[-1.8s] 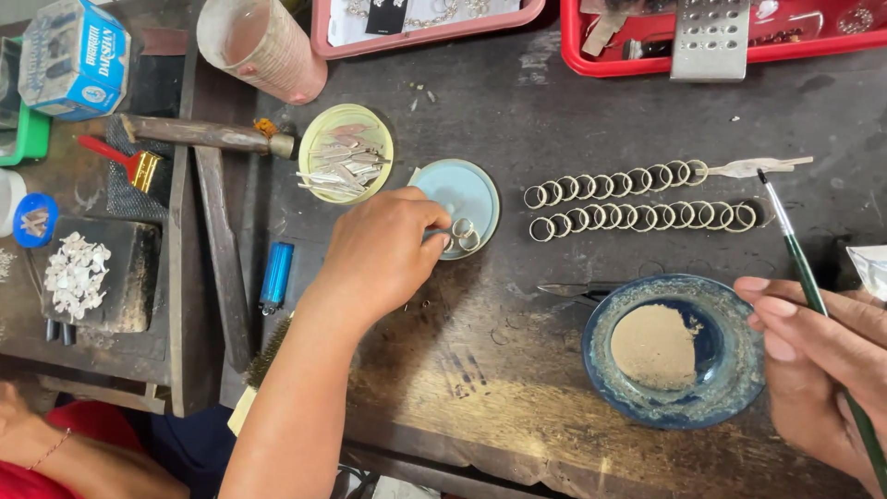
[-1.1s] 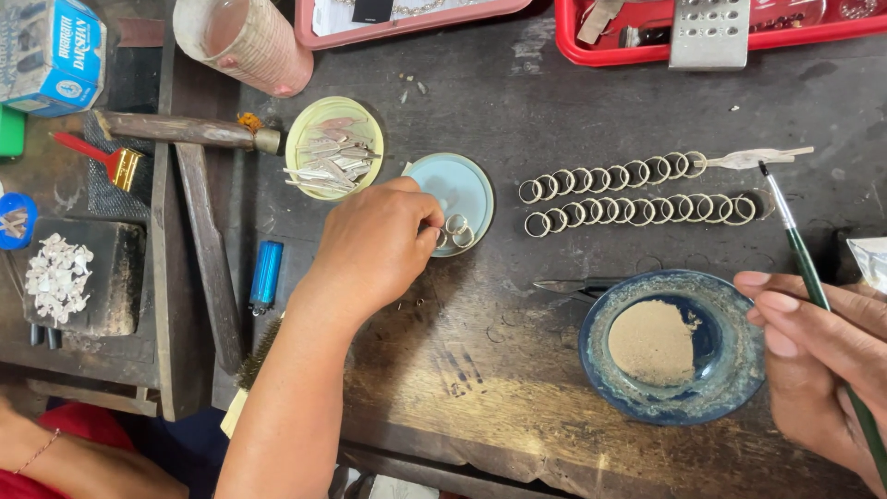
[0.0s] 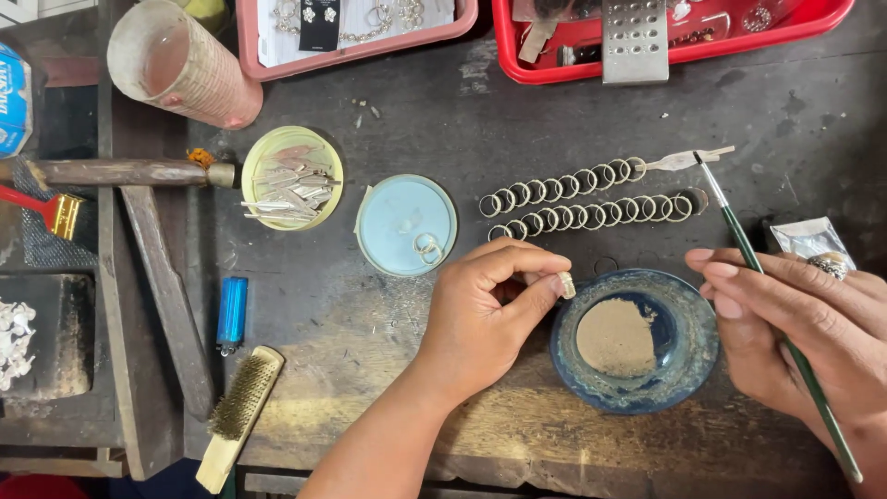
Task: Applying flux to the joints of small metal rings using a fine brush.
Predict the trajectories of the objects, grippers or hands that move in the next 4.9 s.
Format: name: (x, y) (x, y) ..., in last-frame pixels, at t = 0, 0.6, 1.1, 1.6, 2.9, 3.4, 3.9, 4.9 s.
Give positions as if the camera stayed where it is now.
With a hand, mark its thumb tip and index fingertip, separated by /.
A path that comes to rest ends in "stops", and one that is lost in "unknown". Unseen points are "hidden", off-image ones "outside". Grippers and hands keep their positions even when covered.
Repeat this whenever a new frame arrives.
small silver ring: (565, 286) (564, 280) (569, 273) (565, 261) (554, 277) (555, 275) (556, 278) (542, 278)
left hand: (568, 283)/(571, 271) (558, 279)/(566, 264) (561, 279)/(563, 264) (561, 275)/(560, 263) (554, 274)/(561, 267) (554, 274)/(559, 257) (551, 275)/(554, 258) (541, 278)/(546, 282)

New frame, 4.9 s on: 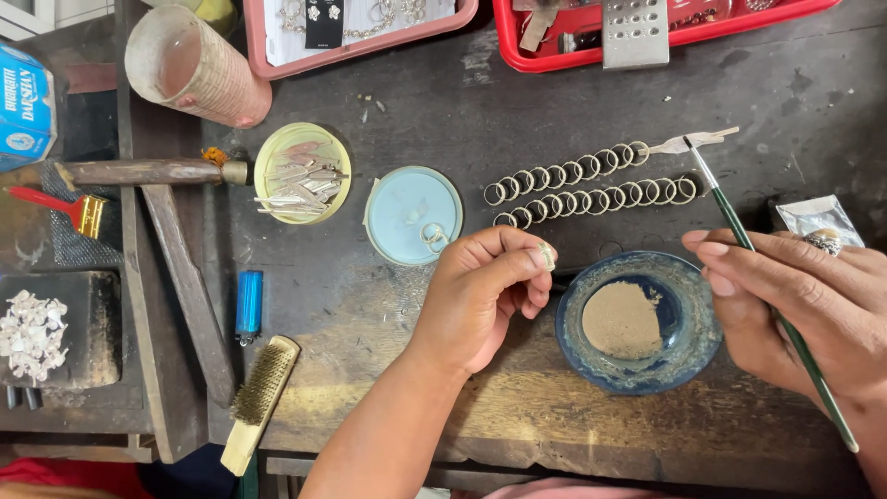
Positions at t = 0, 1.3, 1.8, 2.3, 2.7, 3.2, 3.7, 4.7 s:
fine green-handled brush: (768, 290) (773, 293) (771, 293) (771, 297) (775, 304) (787, 347) outside (885, 422)
small silver ring: (546, 256) (554, 253) (567, 253) (577, 257) (578, 260) (582, 270) (599, 286) (593, 312)
left hand: (545, 256)/(550, 261) (553, 253)/(536, 266) (568, 263)/(560, 268) (570, 264)/(568, 250) (566, 262)/(568, 252) (571, 273)/(574, 262) (588, 287)/(590, 285) (587, 301)/(589, 287)
right hand: (723, 264)/(705, 240) (722, 261)/(716, 234) (718, 273)/(713, 240) (723, 262)/(712, 243) (732, 264)/(709, 256) (732, 308)/(729, 273) (810, 422)/(805, 380) (772, 378)/(763, 341)

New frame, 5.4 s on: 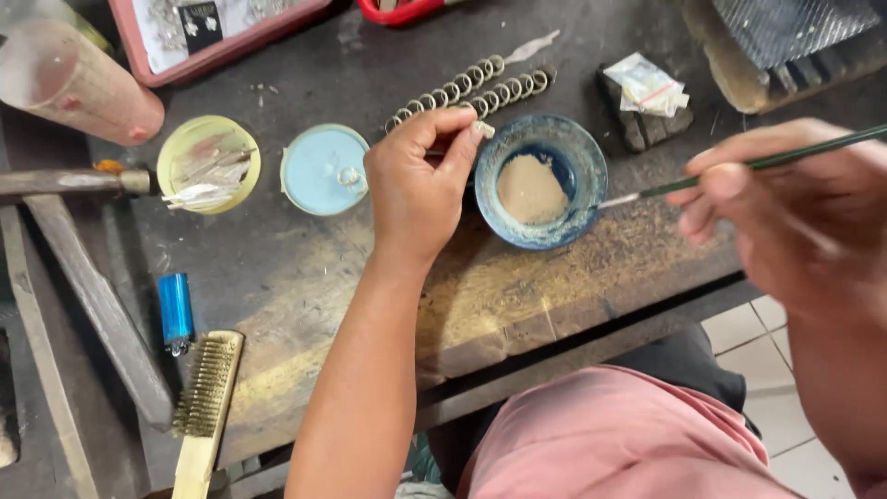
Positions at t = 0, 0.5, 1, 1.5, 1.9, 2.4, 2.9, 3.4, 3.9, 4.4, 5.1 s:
fine green-handled brush: (755, 164) (744, 161) (835, 104) (850, 135) (733, 149) (768, 149) (712, 83) (649, 8) (641, 80) (612, 56) (570, 68)
small silver ring: (484, 129) (479, 123) (475, 112) (479, 126) (488, 126) (486, 124) (481, 131) (491, 130) (489, 119) (444, 101) (477, 121)
left hand: (476, 122)/(474, 112) (473, 123)/(472, 113) (472, 118)/(471, 105) (475, 120)/(477, 116) (480, 123)/(479, 116) (482, 123)/(481, 117) (476, 125)/(477, 114) (484, 132)/(485, 118) (478, 117)/(481, 104) (436, 103)/(435, 96) (461, 122)/(465, 107)
right hand: (707, 169)/(695, 160) (754, 173)/(720, 148) (631, 252)/(602, 214) (795, 173)/(775, 157) (686, 152)/(677, 152) (625, 187)/(624, 186) unknown

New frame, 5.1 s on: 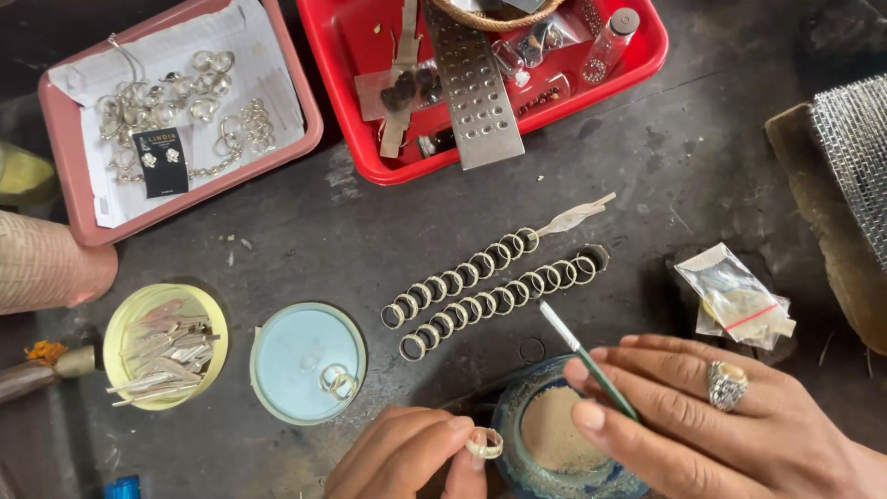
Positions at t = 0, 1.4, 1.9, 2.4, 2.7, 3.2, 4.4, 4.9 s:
fine green-handled brush: (626, 410) (692, 452) (709, 460) (706, 462) (705, 461) (722, 453) (761, 448) (777, 448)
left hand: (462, 431)/(467, 416) (468, 431)/(469, 416) (469, 438)/(478, 421) (469, 443)/(479, 419) (468, 441)/(480, 424) (466, 438)/(473, 425) (470, 439)/(469, 434) (467, 441)/(466, 435)
right hand: (642, 461)/(589, 411) (653, 471)/(657, 435) (680, 480)/(670, 429) outside/(670, 464) outside/(672, 465) outside/(675, 463) outside/(694, 473) outside/(714, 476)

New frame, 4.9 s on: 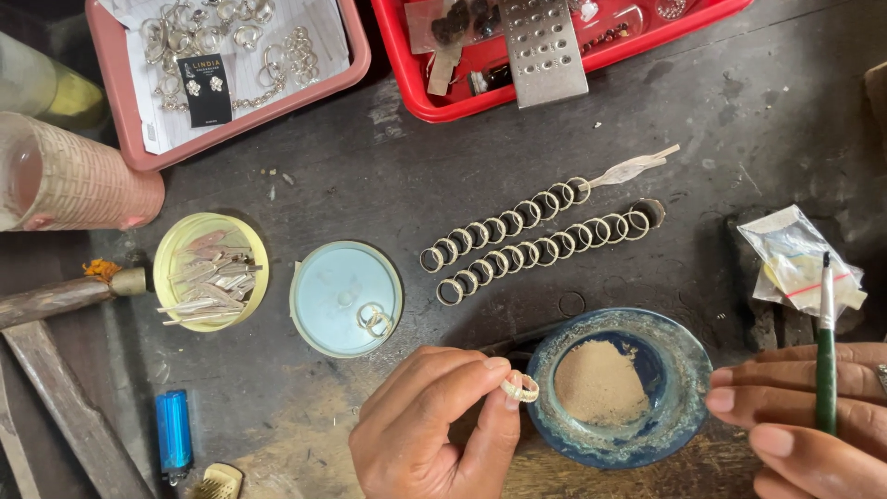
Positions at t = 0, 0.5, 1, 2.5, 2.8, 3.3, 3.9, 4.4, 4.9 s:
fine green-handled brush: (826, 412) (832, 415) (761, 418) (777, 477) (829, 494) (884, 440) (873, 419) (886, 388) (809, 371)
small silver ring: (520, 387) (516, 387) (510, 382) (514, 387) (529, 392) (533, 388) (537, 390) (537, 386) (530, 365)
left hand: (508, 369)/(508, 362) (504, 369)/(504, 361) (495, 373)/(503, 357) (496, 376)/(500, 368) (522, 385)/(528, 371) (530, 390)/(531, 371) (535, 387)/(533, 390) (530, 387)/(531, 391) (522, 366)/(522, 367)
right hand: (749, 495)/(755, 432) (764, 494)/(746, 423) (708, 432)/(725, 402) (719, 423)/(702, 365) (742, 439)/(705, 379) (756, 424)/(718, 368) (739, 419)/(692, 362) (750, 394)/(696, 337) (720, 391)/(700, 376)

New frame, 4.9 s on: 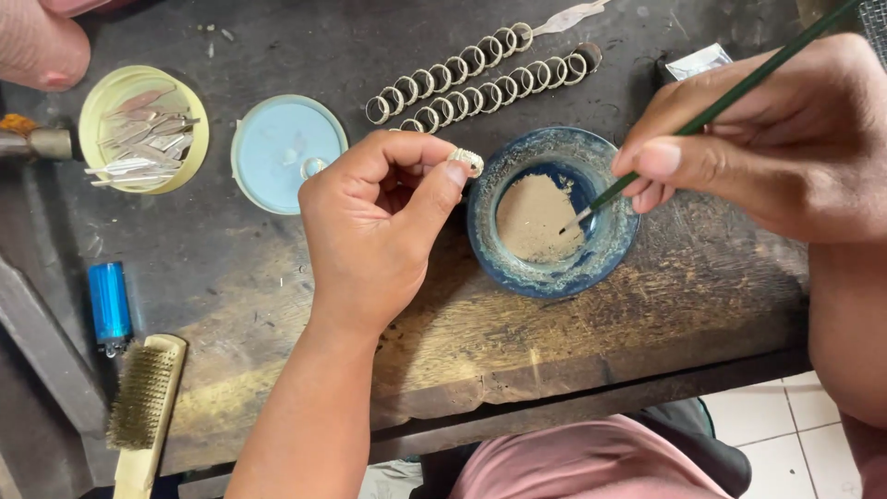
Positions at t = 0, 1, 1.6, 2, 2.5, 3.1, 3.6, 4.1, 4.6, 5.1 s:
fine green-handled brush: (710, 114) (825, 205) (768, 80) (660, 36) (663, 38) (659, 46) (651, 51) (702, 103) (678, 140) (678, 140)
small silver ring: (467, 162) (469, 161) (477, 183) (476, 166) (477, 167) (482, 173) stops
left hand: (459, 164)/(459, 163) (465, 165)/(468, 166) (472, 188)/(476, 189) (480, 165)/(478, 161) (479, 166)/(481, 164) stops
right hand: (636, 152)/(621, 157) (702, 185)/(765, 243) (714, 150)/(721, 150) (596, 63)/(602, 75) (592, 76)/(596, 89) (591, 81)/(592, 96) (589, 79)/(595, 92) (663, 113)/(653, 99) (620, 154)/(608, 135) (623, 152)/(613, 131)

